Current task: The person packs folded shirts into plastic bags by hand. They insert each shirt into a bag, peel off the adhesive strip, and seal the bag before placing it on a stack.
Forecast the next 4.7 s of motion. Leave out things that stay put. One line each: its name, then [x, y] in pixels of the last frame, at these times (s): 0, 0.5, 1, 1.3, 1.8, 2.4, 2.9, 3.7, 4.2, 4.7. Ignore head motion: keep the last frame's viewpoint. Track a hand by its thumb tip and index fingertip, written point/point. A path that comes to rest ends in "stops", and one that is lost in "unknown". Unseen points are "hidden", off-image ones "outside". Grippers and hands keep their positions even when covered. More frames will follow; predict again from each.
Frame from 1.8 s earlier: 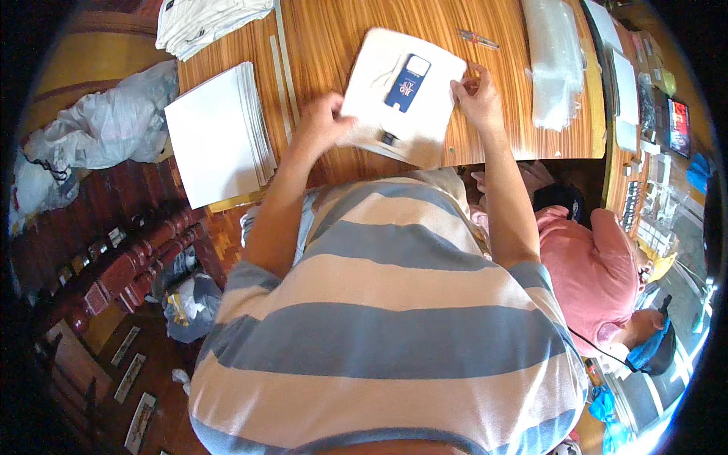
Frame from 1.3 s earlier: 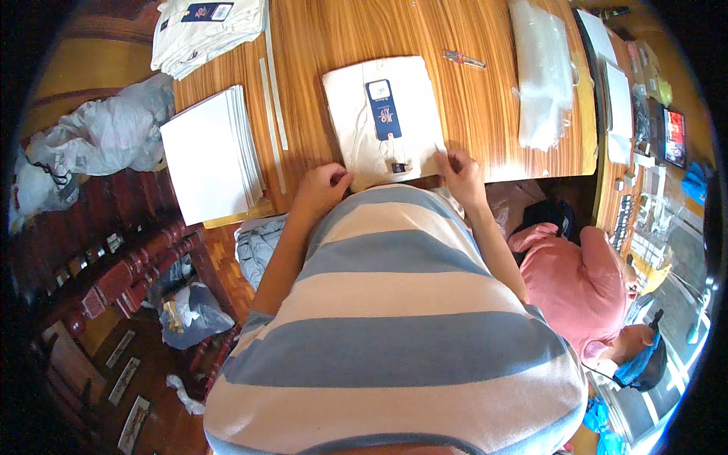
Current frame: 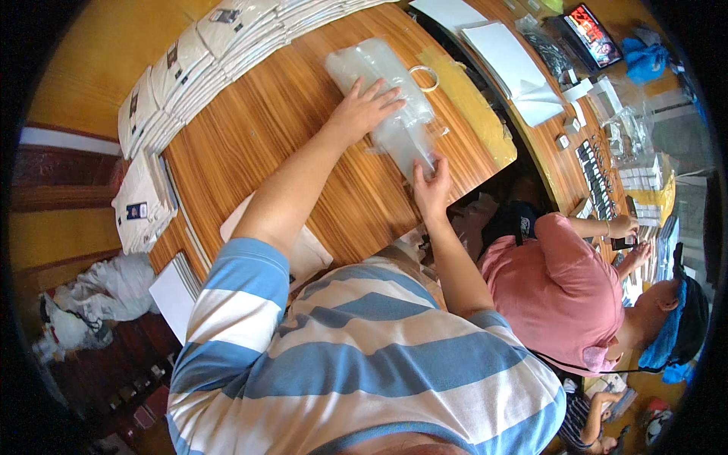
bundle of clear plastic bags: [384, 97] [401, 93] [393, 130] [379, 132] [382, 134] [378, 132] [387, 132] [398, 126] [388, 99] [394, 100]
single clear plastic bag: hidden hidden hidden hidden hidden hidden hidden [518, 29] [536, 61] [374, 206]
left hand: [372, 113]/[402, 98] [393, 130]/[372, 91] [405, 171]/[366, 114] [391, 172]/[351, 116] [400, 168]/[358, 111] [397, 167]/[356, 113] [396, 164]/[371, 115] [405, 160]/[337, 95] [408, 142]/[431, 118] [305, 189]/[356, 180]
right hand: [415, 162]/[429, 152] [422, 60]/[428, 32] [410, 103]/[418, 81] [390, 127]/[397, 105] [393, 137]/[392, 116] [393, 123]/[397, 118] [396, 95]/[392, 86] [614, 5]/[595, 2] [633, 80]/[619, 80] [423, 179]/[424, 188]

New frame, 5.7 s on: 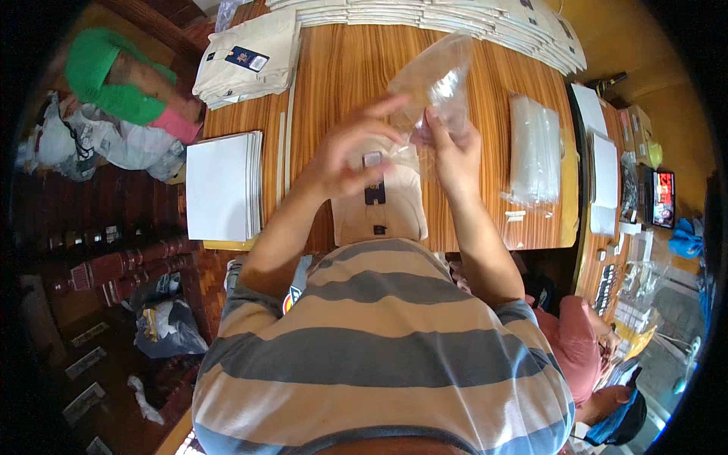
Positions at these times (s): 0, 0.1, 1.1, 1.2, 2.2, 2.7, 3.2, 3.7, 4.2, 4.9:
folded cream shirt with navy tag: [379, 196] [379, 196] [379, 196] [379, 196] [379, 196] [379, 196] [379, 196] [378, 191] [375, 152] [380, 169]
single clear plastic bag: [432, 89] [430, 88] [372, 76] [372, 77] [368, 94] [368, 123] [371, 143] [377, 184] [373, 152] [378, 171]
left hand: [392, 174]/[401, 138] [381, 158]/[391, 128] [337, 100]/[346, 84] [335, 102]/[342, 88] [337, 145]/[333, 146] [342, 180]/[331, 169] [342, 181]/[340, 173] [342, 251]/[339, 248] [421, 214]/[423, 209] [376, 247]/[387, 207]
right hand: [431, 109]/[423, 113] [429, 112]/[422, 115] [397, 99]/[379, 109] [393, 102]/[383, 108] [409, 138]/[416, 138] [414, 172]/[421, 162] [420, 176]/[422, 167] [424, 247]/[425, 246] [404, 188]/[406, 193] [404, 213]/[400, 224]

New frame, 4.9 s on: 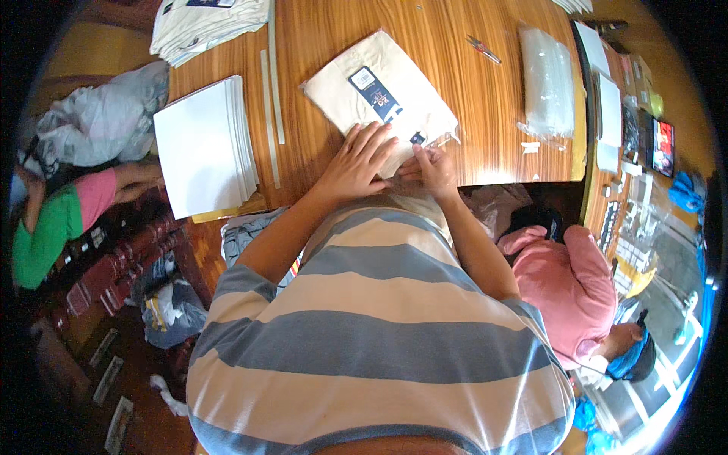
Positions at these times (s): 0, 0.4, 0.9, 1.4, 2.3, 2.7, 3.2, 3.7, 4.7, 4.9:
folded cream shirt with navy tag: [381, 100] [411, 138] [389, 82] [394, 67] [394, 59] [396, 59] [398, 60] [400, 64] stops
single clear plastic bag: [381, 102] [411, 150] [389, 83] [393, 75] [397, 73] [396, 73] [400, 72] [403, 76] stops
left hand: [387, 186]/[398, 141] [394, 154]/[411, 139] [413, 91]/[396, 52] [419, 130]/[435, 102] [441, 126]/[467, 118] [428, 120]/[454, 107] [435, 125]/[456, 112] [437, 129]/[458, 118] stops
right hand: [415, 146]/[410, 158] [449, 190]/[484, 160] [443, 112]/[446, 103] [451, 131]/[455, 119] [478, 158]/[477, 147] [446, 145]/[445, 134] [461, 161]/[459, 153] [433, 160]/[437, 144] [424, 199]/[419, 183] [412, 190]/[407, 175]

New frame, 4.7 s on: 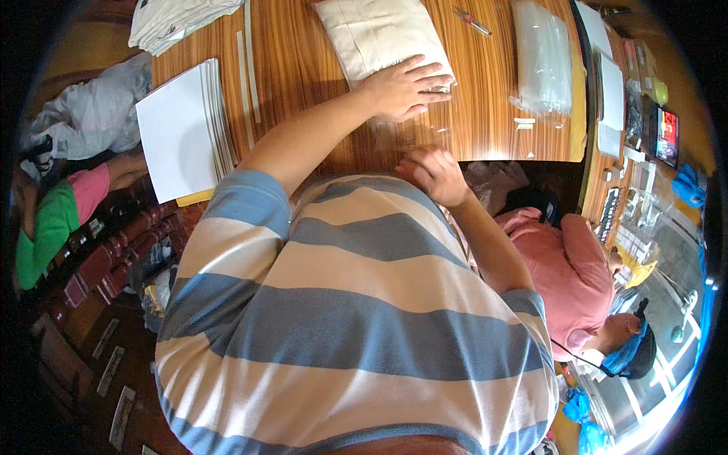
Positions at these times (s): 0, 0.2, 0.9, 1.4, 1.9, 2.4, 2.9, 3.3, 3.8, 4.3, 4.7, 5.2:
folded cream shirt with navy tag: [383, 40] [384, 39] [378, 53] [380, 54] stops
single clear plastic bag: [387, 50] [388, 50] [382, 64] [383, 67] stops
left hand: [425, 107]/[449, 96] [423, 108]/[447, 96] [448, 135]/[465, 117] [444, 138]/[467, 119] stops
right hand: [408, 176]/[402, 158] [395, 166]/[390, 150] [470, 151]/[472, 145] [463, 140]/[463, 133] [469, 144]/[469, 137] [464, 141]/[463, 132] [467, 142]/[466, 133] [466, 140]/[464, 132] [467, 143]/[464, 132] [466, 139]/[466, 131] [466, 138]/[464, 130] [472, 140]/[474, 136]

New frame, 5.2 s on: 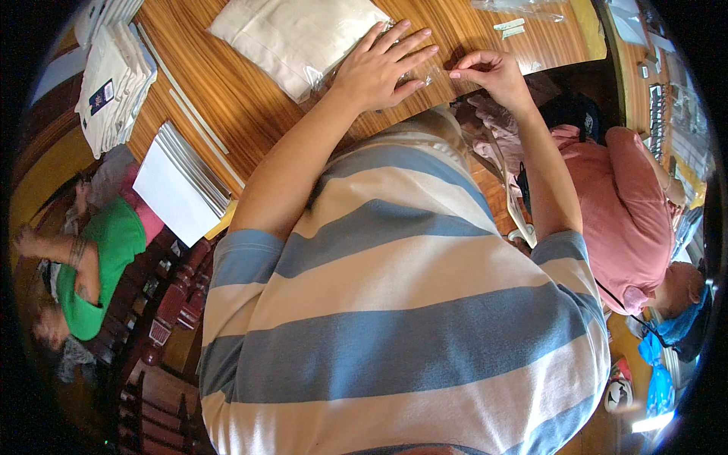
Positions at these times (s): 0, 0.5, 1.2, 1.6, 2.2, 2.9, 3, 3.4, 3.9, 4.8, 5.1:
folded cream shirt with navy tag: [300, 36] [298, 36] [296, 36] [297, 34] [314, 56] [295, 46] [299, 45] [297, 35] [308, 37] [303, 49] [301, 50]
single clear plastic bag: [309, 45] [308, 46] [306, 44] [310, 45] [320, 66] [296, 48] [300, 47] [297, 35] [308, 37] [303, 49] [301, 50]
left hand: [422, 82]/[437, 49] [414, 84]/[429, 48] [410, 86]/[427, 51] [368, 138]/[356, 84] [309, 150]/[311, 131] [255, 90]/[270, 97] [264, 80]/[275, 91] [314, 71]/[290, 44] [312, 75]/[299, 42] [322, 62]/[303, 35] [324, 61]/[302, 32]
right hand: [456, 70]/[457, 64] [449, 98]/[440, 71] [467, 100]/[466, 85] [464, 104]/[463, 70] [401, 95]/[395, 89] [366, 19]/[373, 25] [363, 15]/[374, 27] [357, 14]/[369, 16] [324, 10]/outside [305, 60]/[307, 18] [306, 59]/[308, 17]

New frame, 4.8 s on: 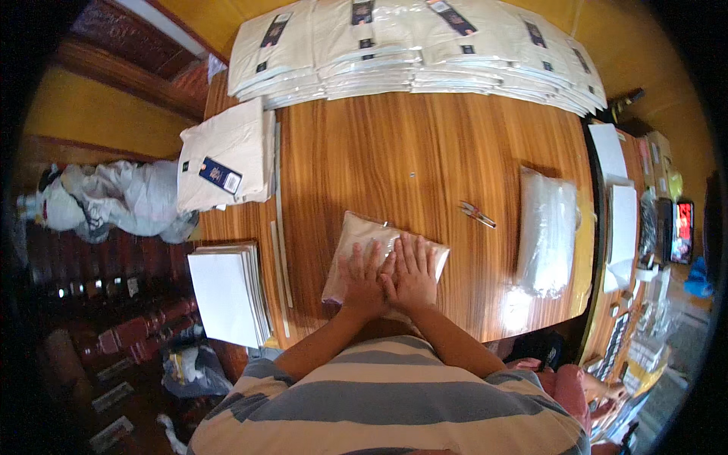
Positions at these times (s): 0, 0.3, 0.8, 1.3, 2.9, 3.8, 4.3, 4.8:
folded cream shirt with navy tag: [384, 264] [383, 264] [379, 266] [383, 258] [387, 265] [388, 270] [386, 271] [380, 282]
single clear plastic bag: [384, 264] [383, 264] [379, 266] [383, 258] [387, 265] [388, 270] [386, 271] [380, 282]
left hand: [390, 280]/[390, 253] [393, 281]/[391, 252] [386, 276]/[385, 248] [378, 259]/[374, 225] [358, 250]/[354, 226] [368, 280]/[365, 254] [375, 309]/[372, 262] [339, 277]/[315, 246]
right hand: [382, 275]/[400, 241] [383, 275]/[400, 241] [378, 271]/[397, 238] [378, 260]/[396, 227] [401, 265]/[423, 234] [388, 256]/[408, 226] [400, 246]/[414, 221] [408, 261]/[426, 262]

